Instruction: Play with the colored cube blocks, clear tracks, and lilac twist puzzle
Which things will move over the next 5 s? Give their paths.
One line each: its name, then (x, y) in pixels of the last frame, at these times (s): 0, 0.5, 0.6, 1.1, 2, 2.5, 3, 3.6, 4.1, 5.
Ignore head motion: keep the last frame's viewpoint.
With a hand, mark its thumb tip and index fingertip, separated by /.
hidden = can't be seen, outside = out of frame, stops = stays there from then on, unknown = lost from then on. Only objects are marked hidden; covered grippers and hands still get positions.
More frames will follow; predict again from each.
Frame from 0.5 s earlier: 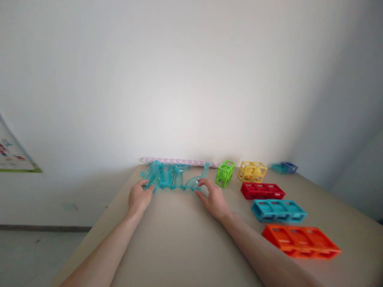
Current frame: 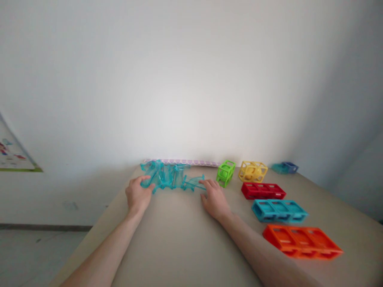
clear straight track half: hidden (196, 173) (196, 173) (194, 175) (196, 175) (197, 178) (198, 179) (189, 188) stops
clear curved track piece: (150, 167) (142, 166) (139, 169) (147, 169) (152, 171) (149, 170) (151, 171) (147, 171) stops
clear wavy track piece: hidden hidden hidden (151, 182) (155, 180) (156, 182) (157, 181) (160, 175) stops
left hand: (151, 183)/(148, 177) (158, 183)/(153, 172) (156, 180)/(153, 174) (144, 173)/(143, 167) (152, 176)/(150, 178) (150, 179)/(153, 175) (153, 174)/(150, 169) (166, 178)/(167, 182) (163, 189)/(159, 178) (162, 179)/(158, 168)
right hand: (205, 195)/(199, 184) (209, 187)/(205, 184) (208, 187)/(205, 185) (205, 187)/(203, 187) (202, 188)/(201, 189) (202, 187)/(203, 190) (202, 187)/(203, 189) (190, 200)/(194, 206) stops

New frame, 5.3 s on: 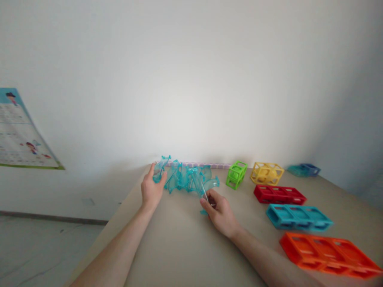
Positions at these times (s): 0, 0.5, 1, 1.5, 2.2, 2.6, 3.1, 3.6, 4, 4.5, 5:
clear straight track half: (201, 189) (210, 184) (212, 183) (207, 186) (205, 188) (213, 185) (199, 190) (213, 185) (202, 191) (202, 193) (201, 194)
clear straight track half: hidden hidden hidden (172, 172) (170, 162) (197, 173) (194, 190) (190, 185) (196, 191) (196, 192) (194, 194)
clear wavy track piece: (161, 168) (168, 173) (166, 173) (167, 174) (168, 175) (162, 180) stops
left hand: (166, 173)/(154, 163) (172, 178)/(165, 168) (175, 188)/(181, 174) (175, 178)/(177, 173) (165, 170)/(164, 168) (189, 189)/(189, 187) (197, 200)/(195, 202) (193, 195)/(192, 195) (197, 207)/(194, 199) (197, 213)/(199, 198) (196, 214)/(196, 200)
right hand: (201, 199)/(207, 206) (208, 191)/(214, 199) (211, 189)/(216, 198) (208, 191)/(212, 200) (205, 193)/(210, 201) (208, 190)/(207, 194) (199, 202)/(204, 208) (207, 192)/(210, 199) (199, 208)/(203, 208) (199, 212)/(201, 202) (199, 213)/(200, 203)

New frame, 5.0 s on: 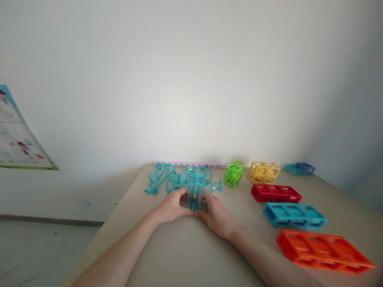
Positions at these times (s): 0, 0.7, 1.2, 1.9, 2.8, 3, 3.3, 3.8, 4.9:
right hand: (197, 213)/(198, 203) (198, 214)/(202, 201) (198, 214)/(202, 202) (199, 214)/(201, 201) (198, 214)/(202, 202) (199, 214)/(203, 202) (199, 213)/(204, 203) (199, 213)/(206, 206) (200, 214)/(213, 210)

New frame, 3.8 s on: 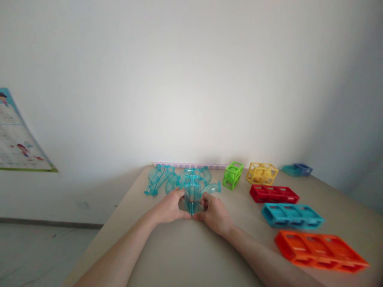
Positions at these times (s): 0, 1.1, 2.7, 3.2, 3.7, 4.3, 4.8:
clear straight track half: (196, 196) (195, 199) (195, 191) (195, 190) (195, 188) (188, 193) (198, 200)
clear straight track half: (189, 196) (187, 200) (188, 191) (188, 190) (189, 188) (185, 196) (195, 204)
left hand: (191, 217)/(192, 201) (191, 216)/(191, 202) (192, 214)/(193, 198) (194, 214)/(194, 195) (193, 213)/(189, 186) (175, 181)/(174, 180) (183, 189)/(179, 194)
right hand: (198, 214)/(205, 207) (199, 215)/(212, 211) (197, 211)/(210, 210) (197, 210)/(210, 210) (196, 208)/(209, 211) (195, 216)/(204, 215) (204, 205)/(203, 202)

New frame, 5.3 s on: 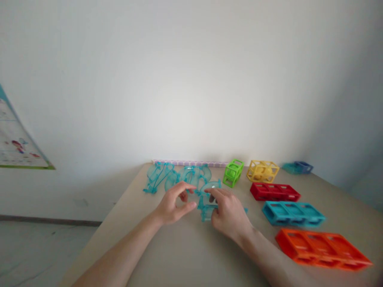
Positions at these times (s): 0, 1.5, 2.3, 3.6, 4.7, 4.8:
orange long block: (322, 250) (323, 248) (328, 254) (340, 261) (328, 257) (328, 257)
clear straight track half: (220, 210) (211, 215) stops
clear straight track half: (219, 215) (213, 223) stops
left hand: (195, 205)/(197, 194) (197, 217)/(201, 210) (196, 217)/(200, 212) stops
right hand: (219, 213)/(204, 194) (228, 185)/(225, 179) (276, 217)/(280, 207) (279, 227)/(279, 214) (282, 203)/(281, 189) (278, 207)/(273, 191)

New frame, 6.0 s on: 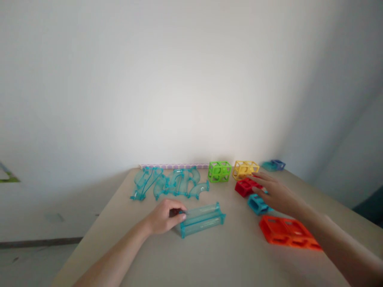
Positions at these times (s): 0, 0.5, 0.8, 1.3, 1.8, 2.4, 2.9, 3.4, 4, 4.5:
right hand: (255, 187)/(246, 179) (256, 192)/(250, 184) (254, 172)/(253, 176) (248, 175)/(250, 171) (250, 171)/(252, 173) (244, 188)/(243, 189) (244, 192)/(249, 194) (247, 192)/(246, 192) (248, 193)/(247, 192) (245, 192)/(250, 193)

